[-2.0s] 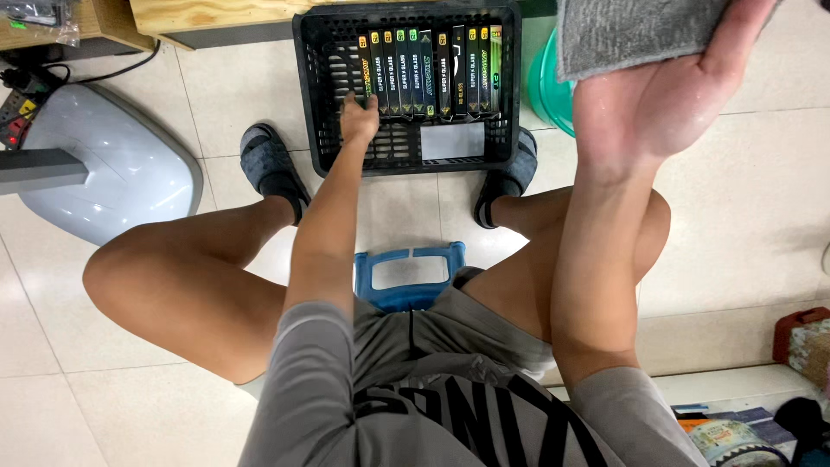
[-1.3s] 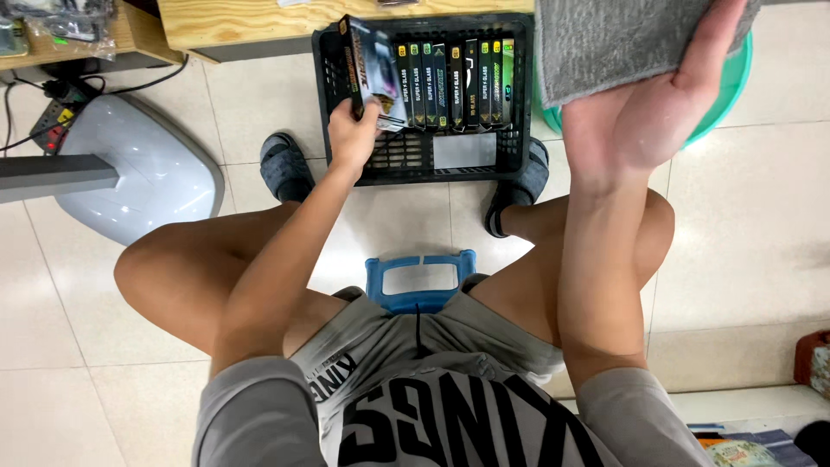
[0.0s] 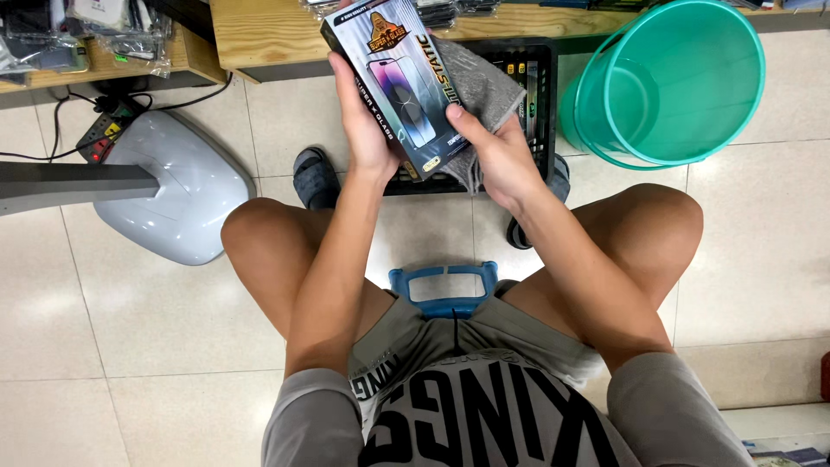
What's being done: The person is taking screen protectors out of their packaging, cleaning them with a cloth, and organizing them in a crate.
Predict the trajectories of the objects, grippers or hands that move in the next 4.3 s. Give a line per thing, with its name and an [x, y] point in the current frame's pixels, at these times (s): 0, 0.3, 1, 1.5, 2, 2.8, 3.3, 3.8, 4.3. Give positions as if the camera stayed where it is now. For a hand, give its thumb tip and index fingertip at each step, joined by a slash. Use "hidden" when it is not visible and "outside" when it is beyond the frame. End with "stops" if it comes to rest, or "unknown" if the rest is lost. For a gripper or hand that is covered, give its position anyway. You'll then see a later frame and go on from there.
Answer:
gray cleaning cloth: [480, 91] [460, 102] [467, 67] [483, 84] [444, 127] [520, 59] [468, 125] [426, 119] [502, 52]
anti-static screen protector box labeled XR-11: [396, 83] [355, 76] [445, 156] [383, 101] [380, 92] [459, 150] [389, 86] [404, 107] [452, 152]
left hand: [329, 55]/[374, 11] [286, 46]/[340, 26] [435, 96]/[454, 71] [345, 69]/[380, 26] [359, 56]/[319, 27] [454, 115]/[441, 51] [336, 45]/[314, 28] [383, 69]/[386, 40] [453, 118]/[461, 75]
right hand: [454, 111]/[462, 84] [455, 130]/[451, 78] [458, 102]/[468, 27] [529, 77]/[482, 48] [448, 143]/[438, 99] [577, 53]/[522, 20] [421, 146]/[434, 104] [420, 165]/[419, 94] [517, 67]/[508, 36]

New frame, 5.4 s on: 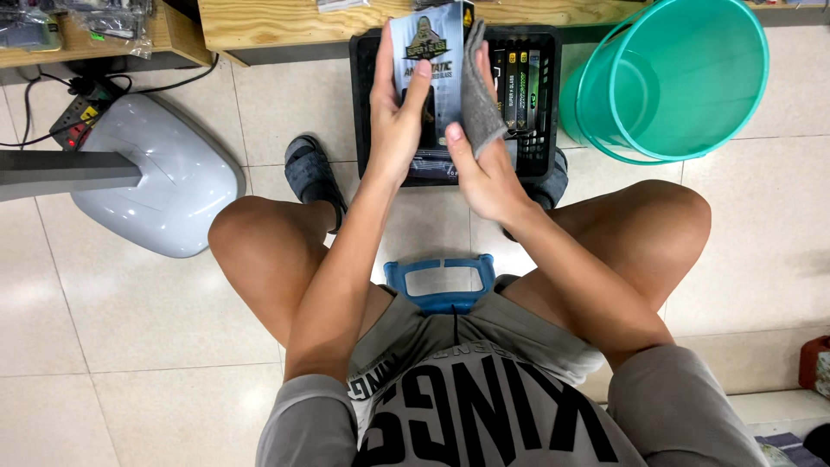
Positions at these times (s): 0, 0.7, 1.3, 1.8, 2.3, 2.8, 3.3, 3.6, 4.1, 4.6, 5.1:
gray cleaning cloth: [480, 97] [540, 68] [416, 138] [486, 121] [469, 96] [543, 65] [743, 45] [733, 78] [708, 89] [733, 58] [722, 66]
anti-static screen protector box labeled XR-11: [431, 91] [452, 108] [378, 74] [356, 39] [415, 110] [485, 103] [423, 62] [433, 76] [444, 81] stops
left hand: [417, 62]/[381, 21] [452, 90]/[436, 55] [343, 62]/[356, 64] [326, 34]/[282, 18] [435, 101]/[450, 75] [482, 126]/[479, 87] [436, 81]/[417, 47] [436, 83]/[409, 50] [448, 95]/[430, 64] stops
right hand: [452, 126]/[481, 56] [603, 47]/[556, 18] [410, 176]/[410, 118] [527, 98]/[511, 96] [448, 166]/[433, 100] [577, 57]/[570, 16] [779, 26]/[795, 59] [745, 64]/[754, 53] [752, 77]/[756, 88] [789, 61]/[788, 55] [810, 49]/[801, 57]

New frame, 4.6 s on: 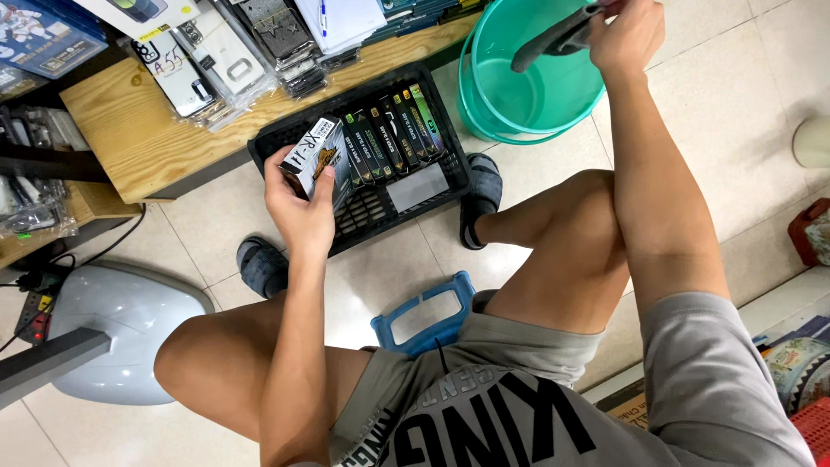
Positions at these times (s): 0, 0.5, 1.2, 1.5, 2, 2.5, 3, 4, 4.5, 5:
gray cleaning cloth: [558, 39] [553, 48] [542, 64] [503, 87] stops
anti-static screen protector box labeled XR-11: [319, 161] [321, 165] [319, 163] [324, 167] [327, 162] [310, 172] [320, 172] [315, 176] [310, 177] [303, 179]
left hand: [327, 170]/[299, 153] [328, 169]/[299, 152] [326, 172]/[297, 153] [331, 175]/[298, 153] [345, 180]/[274, 142] [346, 193]/[291, 138] [349, 194]/[310, 141] [341, 190]/[294, 150] [351, 192]/[272, 147] [353, 191]/[267, 143]
right hand: [609, 19]/[606, 15] [621, 4]/[618, 12] [635, 16]/[637, 18] unknown

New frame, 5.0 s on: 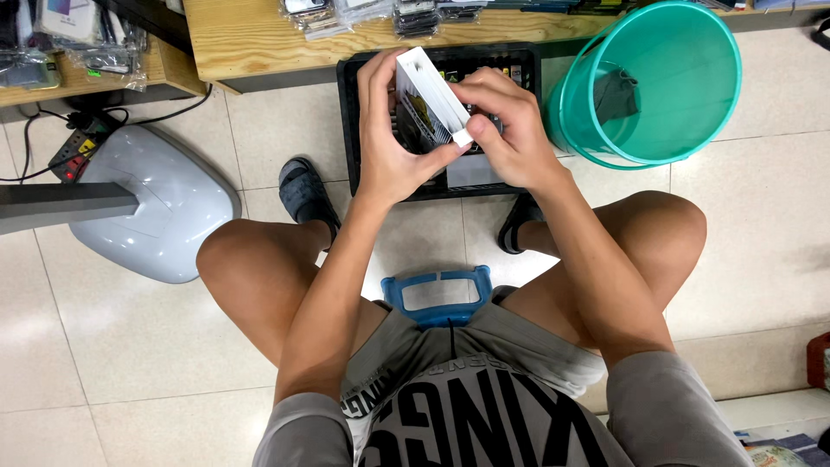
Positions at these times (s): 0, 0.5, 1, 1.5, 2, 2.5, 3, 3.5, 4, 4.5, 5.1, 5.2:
anti-static screen protector box labeled XR-11: [425, 104] [428, 109] [444, 113] [453, 51] [402, 27] [278, 7] [380, 54] [370, 59] [366, 37] [397, 121] [380, 119] [383, 118]
stack of screen protectors in white sleeves: [436, 95] [444, 98] [458, 94] [472, 91] [486, 87] [523, 24] [743, 81] [705, 66] [669, 61] [656, 56] [693, 49] [698, 53]
left hand: [466, 135]/[404, 53] [461, 137]/[411, 61] [473, 129]/[446, 64] [488, 125]/[435, 66] [447, 100]/[422, 61] [328, 54]/[305, 36] [393, 96]/[379, 75] [341, 67]/[368, 67] [375, 70]/[340, 53] [397, 142]/[373, 116] [369, 129]/[356, 116] [371, 126]/[358, 114]
right hand: [472, 122]/[441, 89] [478, 100]/[450, 73] [462, 85]/[460, 46] [523, 42]/[509, 14] [508, 43]/[488, 36] [577, 25]/[549, 20] [640, 19]/outside [620, 33]/[607, 11] [600, 40]/[587, 18] [602, 41]/[587, 19] [678, 34]/[633, 7] [671, 32]/[633, 6]

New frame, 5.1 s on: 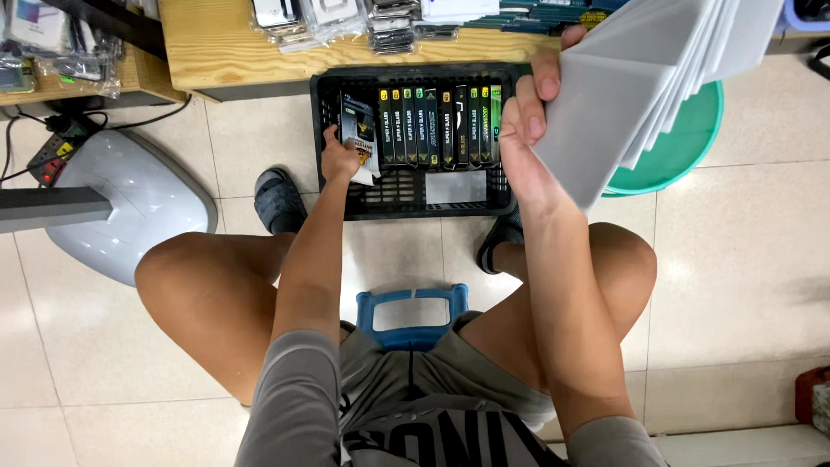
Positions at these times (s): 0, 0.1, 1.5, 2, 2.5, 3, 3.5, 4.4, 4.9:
stack of screen protectors in white sleeves: [635, 88] [641, 92] [645, 100] [629, 94] [605, 89] [594, 97] [599, 95] [600, 105] [547, 73]
left hand: [347, 142]/[335, 128] [349, 139]/[337, 126] [421, 126]/[386, 118] [429, 134]/[394, 122] [445, 152]/[407, 107] [440, 172]/[424, 114] [444, 177]/[424, 113] [460, 169]/[457, 115] [472, 132]/[463, 93]
right hand: [621, 71]/[573, 40] [615, 68]/[574, 39] [592, 72]/[577, 43] [574, 63]/[559, 33] [559, 66]/[543, 40] [551, 70]/[530, 44] [556, 72]/[535, 46] [559, 80]/[537, 53] [549, 62]/[530, 52]

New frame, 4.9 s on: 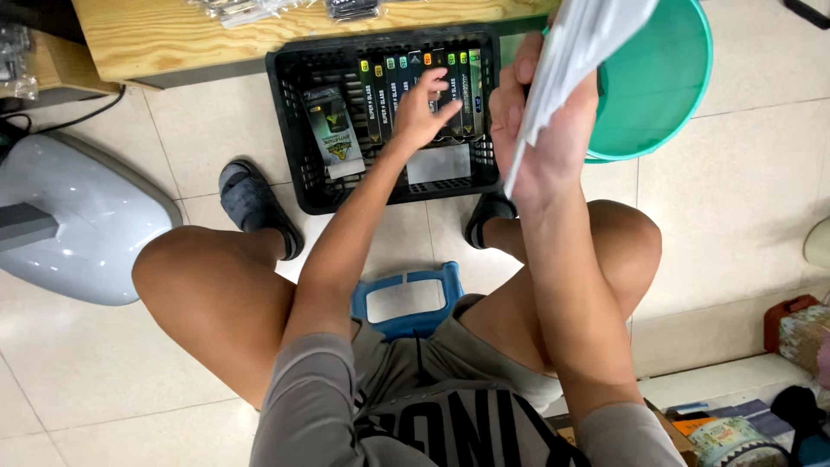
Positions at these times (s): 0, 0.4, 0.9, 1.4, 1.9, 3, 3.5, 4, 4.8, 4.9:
stack of screen protectors in white sleeves: [571, 58] [477, 12] [261, 121] [356, 97] [339, 104] [248, 109] [267, 103] [328, 97] [342, 107] [347, 100]
left hand: [461, 109]/[448, 65] [344, 74]/[420, 24] [261, 120]/[249, 85] [370, 136]/[351, 118] [369, 118]/[339, 82] [259, 121]/[276, 77] [283, 113]/[284, 79] [348, 111]/[318, 80] [343, 110]/[350, 99] [333, 111]/[344, 94]
right hand: [575, 45]/[549, 33] [568, 37]/[561, 11] [353, 126]/[386, 63] [396, 92]/[383, 91] [361, 123]/[362, 105] [458, 162]/[451, 160] [458, 155]/[453, 148] [371, 145]/[360, 114] [368, 145]/[397, 135] [379, 132]/[403, 126]

